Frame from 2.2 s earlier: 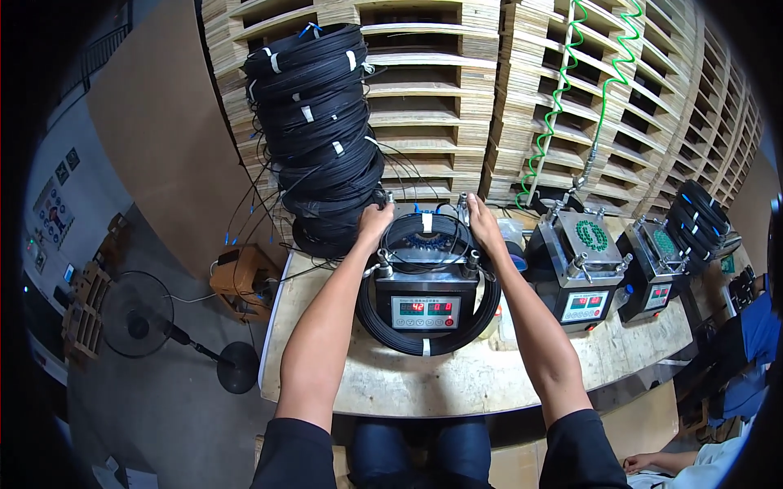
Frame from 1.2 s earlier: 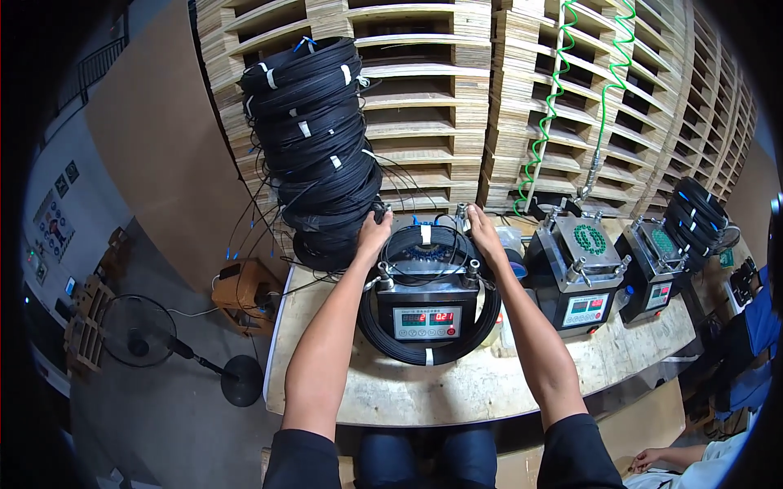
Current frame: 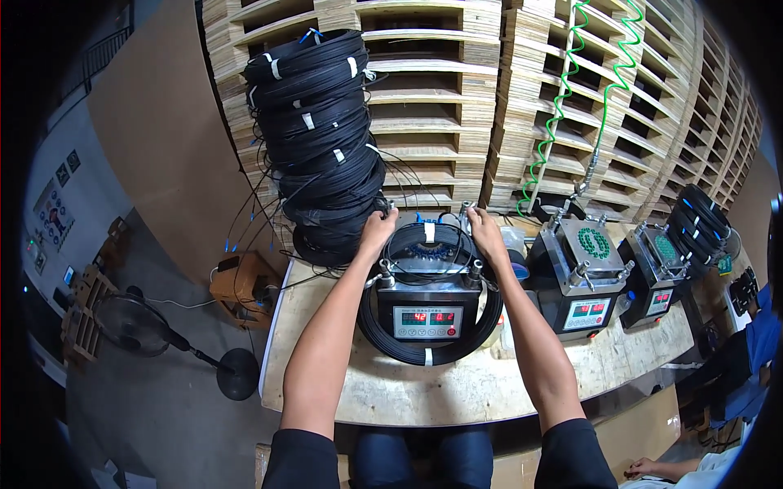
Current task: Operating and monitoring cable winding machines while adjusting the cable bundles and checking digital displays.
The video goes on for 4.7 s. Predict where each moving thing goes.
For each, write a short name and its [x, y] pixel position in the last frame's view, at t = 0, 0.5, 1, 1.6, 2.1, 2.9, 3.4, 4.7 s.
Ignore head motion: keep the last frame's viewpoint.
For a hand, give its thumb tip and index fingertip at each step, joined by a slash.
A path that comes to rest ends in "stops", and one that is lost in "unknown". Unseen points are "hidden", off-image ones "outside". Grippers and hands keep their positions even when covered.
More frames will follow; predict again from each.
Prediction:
left hand: [401, 207]/[385, 213] [406, 210]/[386, 215] [405, 205]/[389, 211] [401, 200]/[389, 211] [396, 203]/[384, 212] [386, 197]/[372, 208] [389, 199]/[369, 207] [384, 194]/[389, 216]
right hand: [471, 209]/[476, 210] [476, 211]/[483, 207] [479, 211]/[482, 203] [477, 210]/[482, 204] [472, 208]/[482, 208] [486, 201]/[478, 210] [487, 202]/[478, 211] [498, 202]/[483, 211]

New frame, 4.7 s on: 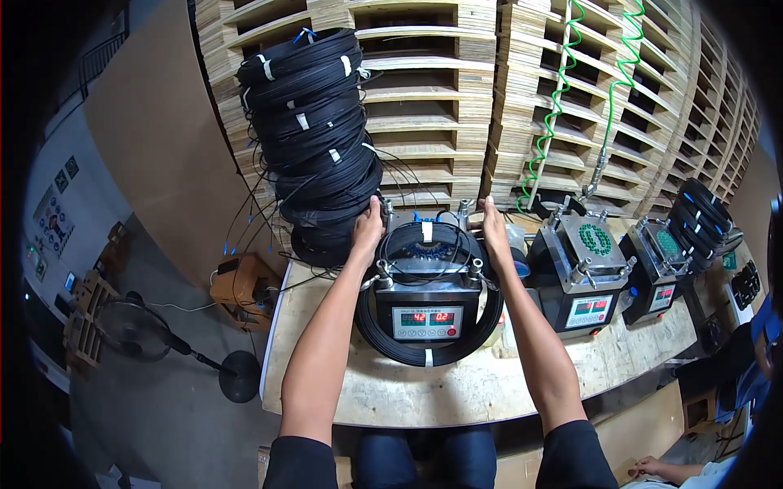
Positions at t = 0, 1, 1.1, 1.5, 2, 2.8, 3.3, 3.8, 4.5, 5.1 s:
left hand: [375, 194]/[381, 216] [375, 198]/[374, 208] [372, 199]/[371, 209] [375, 195]/[369, 202] [373, 201]/[364, 207] [377, 200]/[358, 203] [381, 201]/[364, 203] [385, 202]/[363, 201] [385, 202]/[362, 203] [378, 201]/[377, 213]
right hand: [491, 198]/[477, 208] [482, 200]/[482, 196] [481, 200]/[480, 195] [492, 196]/[491, 193] [483, 197]/[481, 192] [483, 198]/[483, 192] [474, 202]/[477, 196] [478, 202]/[478, 200] [480, 202]/[479, 199] [473, 192]/[474, 203]

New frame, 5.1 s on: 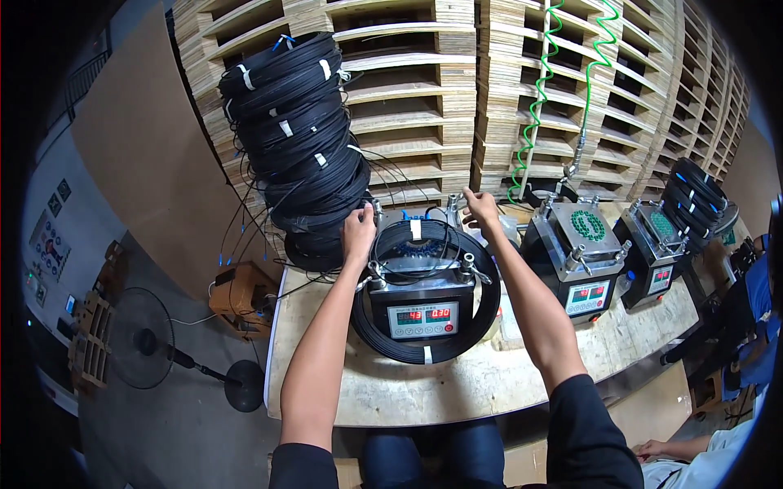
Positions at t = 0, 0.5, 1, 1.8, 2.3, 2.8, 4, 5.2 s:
left hand: [368, 203]/[369, 215] [370, 208]/[373, 222] [369, 211]/[371, 223] [369, 216]/[367, 219] [369, 218]/[369, 220] [375, 199]/[381, 210] [372, 198]/[373, 201] [380, 211]/[380, 202]
right hand: [463, 187]/[466, 198] [465, 194]/[461, 198] [464, 197]/[463, 197] [445, 207]/[426, 191] [458, 220]/[457, 198] [476, 220]/[472, 210] [470, 218]/[463, 218] [468, 214]/[462, 216]

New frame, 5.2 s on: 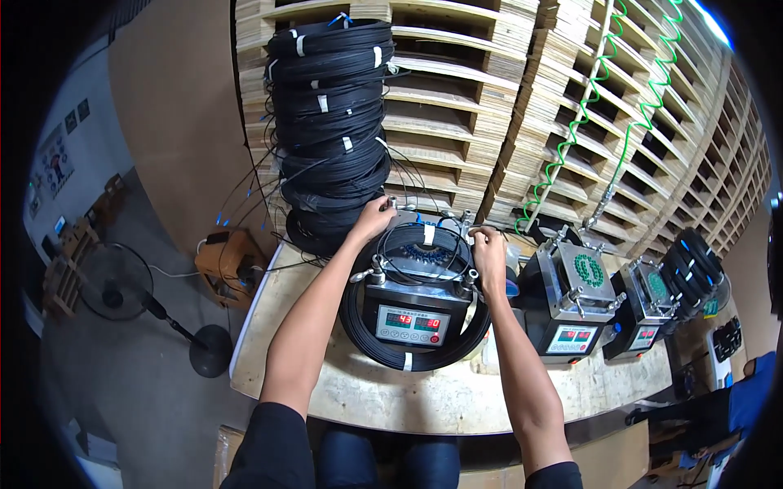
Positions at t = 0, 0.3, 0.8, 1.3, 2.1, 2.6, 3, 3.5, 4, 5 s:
left hand: [395, 210]/[397, 201] [369, 235]/[376, 230] [367, 278]/[364, 266] [355, 266]/[354, 262] [391, 289]/[366, 238] [409, 284]/[377, 233] stops
right hand: [481, 233]/[475, 234] [481, 234]/[475, 234] [480, 234]/[473, 234] [479, 232]/[471, 232] [481, 238]/[473, 235] [493, 253]/[497, 257] [484, 288]/[486, 305] [480, 300]/[497, 300] [480, 308]/[490, 298] [443, 288]/[458, 302]

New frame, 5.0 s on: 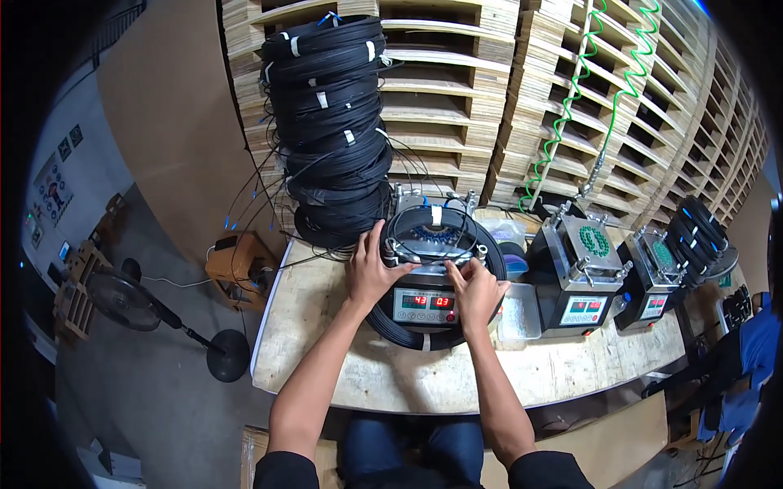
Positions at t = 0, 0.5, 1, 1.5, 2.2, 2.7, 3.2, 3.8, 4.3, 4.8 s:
left hand: [418, 265]/[380, 221] [419, 264]/[383, 220] [415, 265]/[377, 222] [412, 266]/[376, 221] [415, 204]/[414, 194] [413, 202]/[418, 195] [416, 204]/[421, 199] [385, 194]/[384, 201] [381, 299]/[388, 297] [383, 296]/[391, 286]
right hand: [449, 266]/[465, 279] [456, 189]/[459, 185] [444, 206]/[441, 196] [447, 200]/[456, 199] [467, 203]/[473, 210] [465, 200]/[471, 207] [467, 202]/[473, 209] [494, 198]/[493, 207] [492, 291]/[481, 295] [488, 295]/[483, 283]

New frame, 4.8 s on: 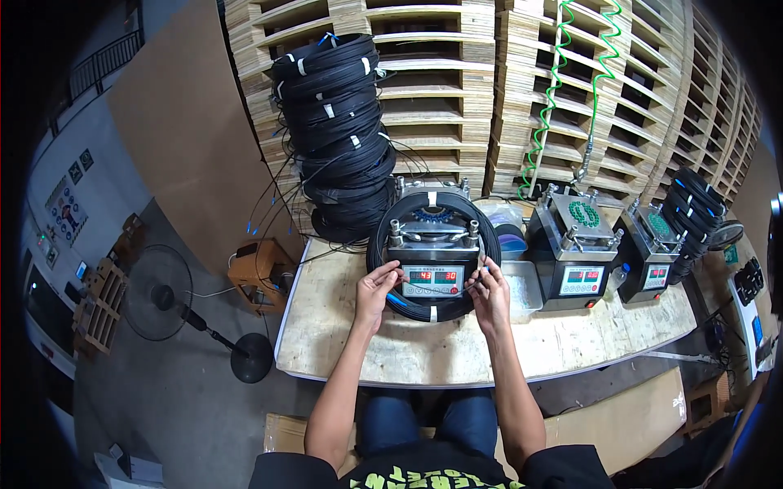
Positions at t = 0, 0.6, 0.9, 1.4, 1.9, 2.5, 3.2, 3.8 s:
left hand: [393, 272]/[399, 265] [382, 279]/[380, 276] [381, 278]/[368, 269] [376, 274]/[361, 245] [357, 259]/[364, 250] [369, 269]/[365, 264] [372, 256]/[371, 261] [377, 257]/[376, 245]
right hand: [485, 267]/[482, 258] [487, 272]/[487, 270] [487, 273]/[491, 270] [504, 261]/[502, 267] [493, 264]/[500, 268] [497, 271]/[504, 273] [500, 260]/[501, 265] [484, 264]/[497, 233]

